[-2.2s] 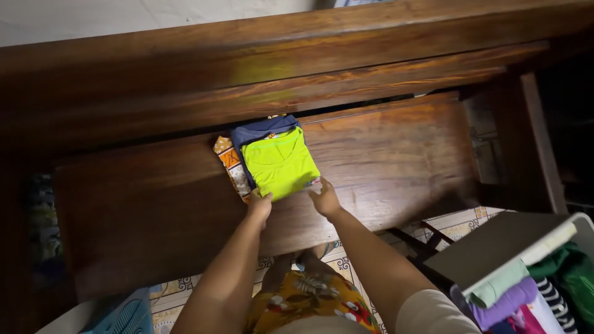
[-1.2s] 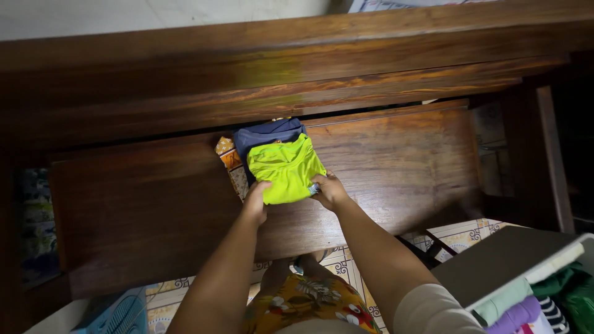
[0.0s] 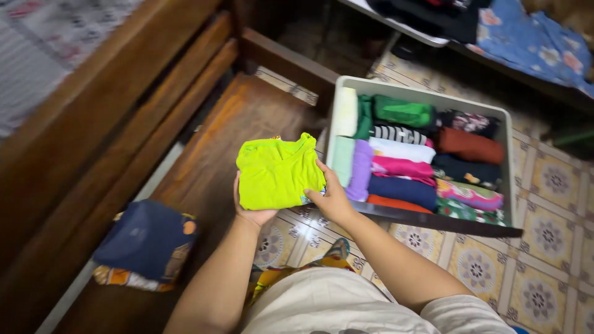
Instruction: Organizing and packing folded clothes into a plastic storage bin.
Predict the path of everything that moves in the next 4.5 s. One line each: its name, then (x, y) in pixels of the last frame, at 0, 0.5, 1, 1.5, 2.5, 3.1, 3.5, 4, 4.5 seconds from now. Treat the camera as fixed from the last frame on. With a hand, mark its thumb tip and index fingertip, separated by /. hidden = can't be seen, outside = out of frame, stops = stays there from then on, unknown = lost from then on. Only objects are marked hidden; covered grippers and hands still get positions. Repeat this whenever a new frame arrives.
lime green shirt: (278, 173) (386, 165) (384, 159) (383, 151) (379, 173) (388, 195) (378, 186) (394, 158) (395, 140)
left hand: (236, 169)/(271, 153) (354, 154)/(383, 145) (353, 149)/(386, 144) (354, 142)/(388, 148) (384, 182)/(381, 165) (373, 201)/(387, 182) (366, 179)/(366, 180) (370, 157)/(358, 147) (368, 141)/(360, 134)
right hand: (308, 192)/(318, 160) (400, 195)/(392, 178) (394, 172)/(394, 168) (384, 178)/(400, 157) (392, 170)/(395, 154) (406, 209)/(393, 178) (403, 186)/(405, 174) (416, 163)/(430, 154) (418, 143)/(424, 135)

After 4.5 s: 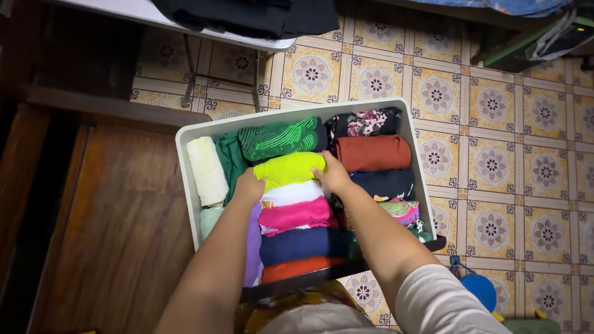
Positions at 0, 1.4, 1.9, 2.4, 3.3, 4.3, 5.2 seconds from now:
left hand: (263, 177)/(254, 171) (250, 211)/(237, 186) (152, 304)/(120, 291) outside outside outside outside
right hand: (313, 170)/(317, 156) (275, 206)/(274, 178) (165, 291)/(137, 273) outside outside/(108, 321) outside outside

